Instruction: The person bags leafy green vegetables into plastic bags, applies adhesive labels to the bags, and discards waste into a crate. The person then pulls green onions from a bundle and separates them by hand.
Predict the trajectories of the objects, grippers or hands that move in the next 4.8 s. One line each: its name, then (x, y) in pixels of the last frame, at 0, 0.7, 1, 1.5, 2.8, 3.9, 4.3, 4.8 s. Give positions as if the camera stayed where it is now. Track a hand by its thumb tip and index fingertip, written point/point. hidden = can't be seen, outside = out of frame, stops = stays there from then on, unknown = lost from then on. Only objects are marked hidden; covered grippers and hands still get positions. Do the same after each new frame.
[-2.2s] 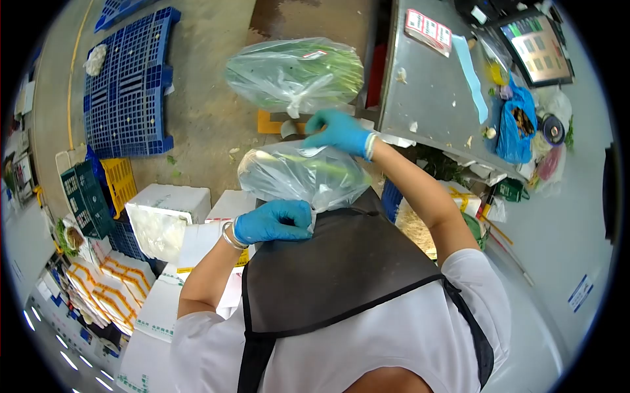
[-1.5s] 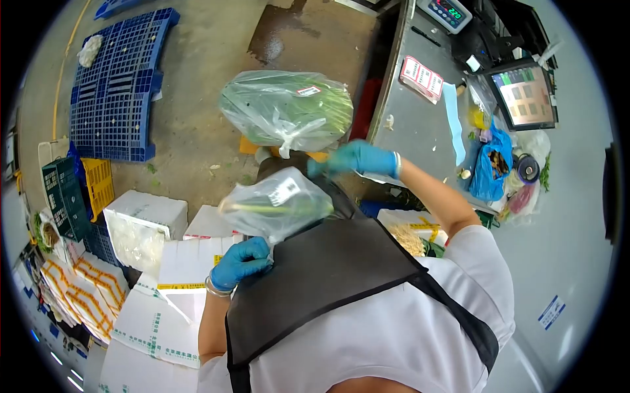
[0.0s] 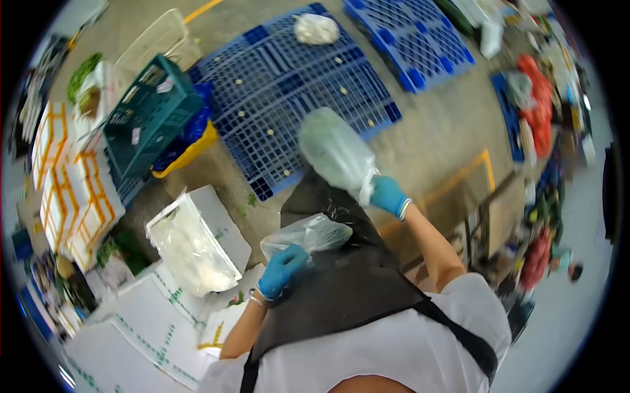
small clear bag of green stalks: (307, 236) (184, 20) outside outside outside hidden hidden hidden
large knotted bag of leafy greens: (337, 152) outside hidden hidden hidden hidden hidden hidden
left hand: (306, 259)/(307, 264) (201, 2)/(208, 11) outside outside (114, 8)/(116, 10) (80, 19)/(82, 18) (78, 16)/(80, 16) outside
right hand: (369, 193)/(371, 188) outside outside outside outside unknown

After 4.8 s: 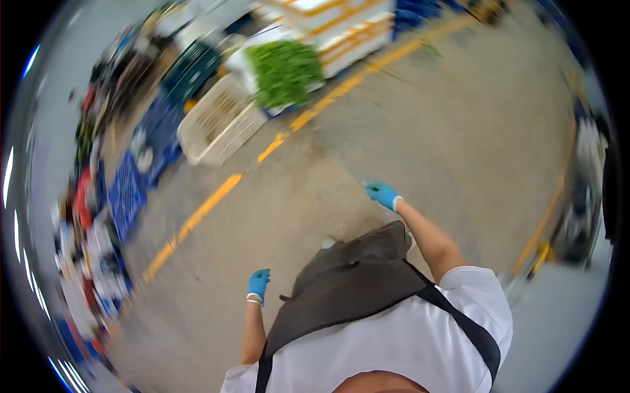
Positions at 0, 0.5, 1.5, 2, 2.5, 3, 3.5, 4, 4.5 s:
pair of red-bordered barcode labels: (212, 61) (212, 61) (212, 61) (212, 61) (212, 61) (210, 60) (151, 53) (117, 64) (113, 56)
left hand: (266, 271)/(268, 269) (230, 258)/(236, 258) (139, 220)/(142, 219) (124, 153)/(128, 154) (126, 124)/(128, 127) (125, 110)/(126, 113) (134, 68)/(136, 68) (116, 65)/(118, 65) (110, 61)/(113, 61)
right hand: (369, 195)/(369, 191) (295, 189)/(304, 187) (143, 146)/(150, 144) (146, 93)/(152, 91) (193, 66)/(198, 67) (200, 66)/(208, 63) (151, 54)/(156, 49) (117, 60)/(118, 58) (114, 54)/(115, 55)

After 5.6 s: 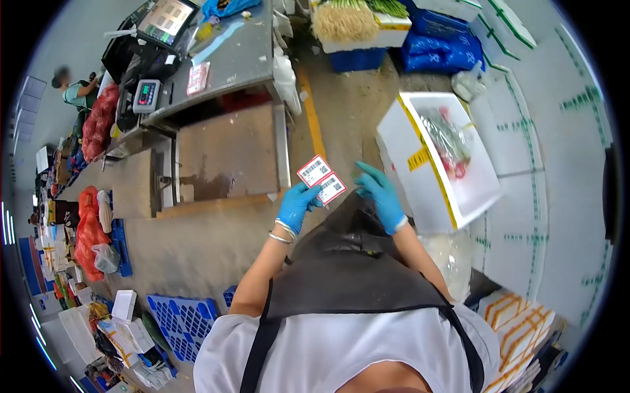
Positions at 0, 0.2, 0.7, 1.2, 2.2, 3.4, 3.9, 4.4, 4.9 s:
pair of red-bordered barcode labels: (321, 180) (302, 112) (251, 47) (234, 50) stops
large handful of green onions: hidden hidden hidden hidden (347, 17) (333, 22) (250, 18) (186, 158) (220, 156)
left hand: (319, 186)/(320, 187) (301, 120)/(304, 120) (253, 51)/(253, 54) (230, 53)/(233, 56) (350, 21)/(353, 27) (329, 33)/(326, 35) (290, 77)/(266, 77) (245, 139)/(244, 145) (254, 145)/(254, 153)
right hand: (366, 176)/(359, 168) (389, 134)/(383, 133) (343, 31)/(340, 37) (340, 10)/(348, 17) (344, 36)/(351, 42) outside/(334, 8) (244, 10)/(235, 22) (191, 114)/(196, 110) (253, 91)/(254, 96)

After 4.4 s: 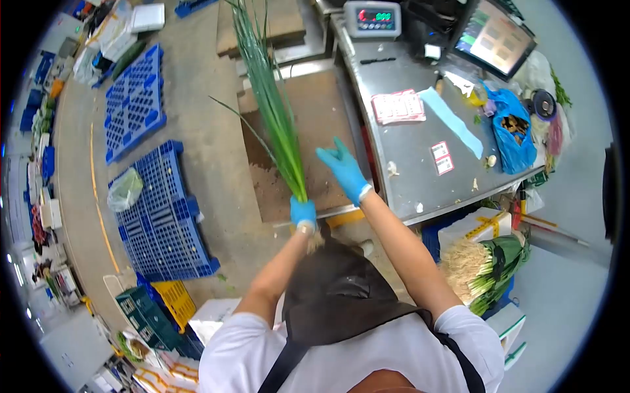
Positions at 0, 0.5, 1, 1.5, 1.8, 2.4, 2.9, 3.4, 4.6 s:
large handful of green onions: (276, 118) (292, 151) (286, 143) stops
small handful of green onions: hidden hidden hidden hidden hidden (473, 291) (475, 289) (468, 293) (300, 138)
left hand: (308, 200)/(302, 196) (310, 194)/(304, 190) (353, 240)/(351, 234) (428, 279)/(432, 274) (450, 289)/(451, 286) (454, 291)/(452, 289) (463, 297)/(460, 297) (454, 301)/(451, 301) (320, 178)/(300, 177)
right hand: (319, 154)/(337, 141) (361, 228)/(359, 219) (473, 272)/(465, 276) (473, 292)/(468, 292) (473, 288)/(468, 285) (452, 297)/(443, 296) (477, 291)/(474, 293) (443, 307)/(445, 306) (376, 248)/(373, 237)

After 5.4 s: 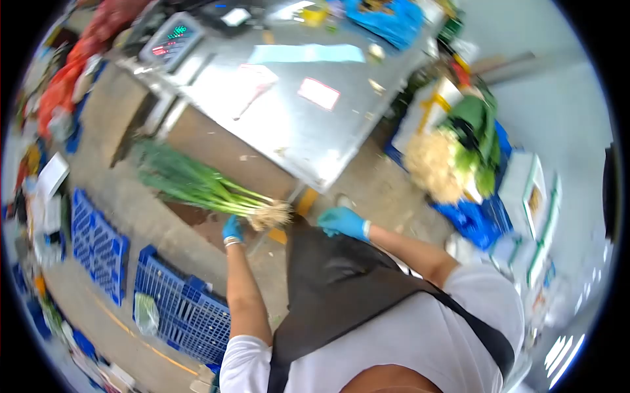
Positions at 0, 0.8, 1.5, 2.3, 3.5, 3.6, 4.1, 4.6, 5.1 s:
single green onion: hidden hidden (239, 184) (208, 181) (489, 141) (496, 135) (494, 151) (496, 160) (496, 160)
left hand: (234, 214)/(233, 222) (259, 227)/(262, 224) (246, 208)/(245, 210) (245, 212)/(248, 211) (311, 205)/(306, 198) (295, 226)/(287, 220) (295, 230)/(291, 225) (361, 201)/(361, 196) (410, 183)/(410, 180)
right hand: (321, 222)/(320, 225) (369, 148)/(369, 146) (270, 211)/(274, 212) (254, 206)/(254, 200) (473, 159)/(472, 162) (482, 150)/(480, 154) (481, 168)/(485, 167) (451, 166)/(449, 172) (456, 168)/(451, 173)

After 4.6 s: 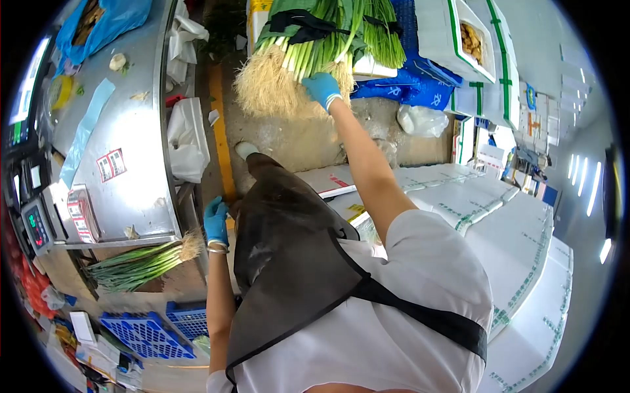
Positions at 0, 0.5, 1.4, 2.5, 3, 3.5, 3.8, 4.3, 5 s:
single thin green onion: hidden hidden hidden (157, 183) (141, 277) hidden hidden hidden hidden
empty clear plastic bag: hidden hidden hidden hidden hidden hidden (185, 137) (217, 147) (221, 309)
left hand: (223, 205)/(221, 198) (253, 150)/(254, 144) (273, 131)/(275, 124) (177, 213)/(176, 195) (153, 277)/(150, 271) (160, 252)/(165, 243) (165, 223)/(174, 223) (191, 233)/(203, 223) (238, 321)/(239, 324)
right hand: (303, 79)/(308, 87) (308, 82)/(309, 89) (321, 82)/(330, 89) (282, 173)/(272, 169) (264, 177)/(265, 179) (204, 102)/(222, 86) (172, 117)/(167, 115) (253, 207)/(251, 197) (230, 325)/(233, 316)

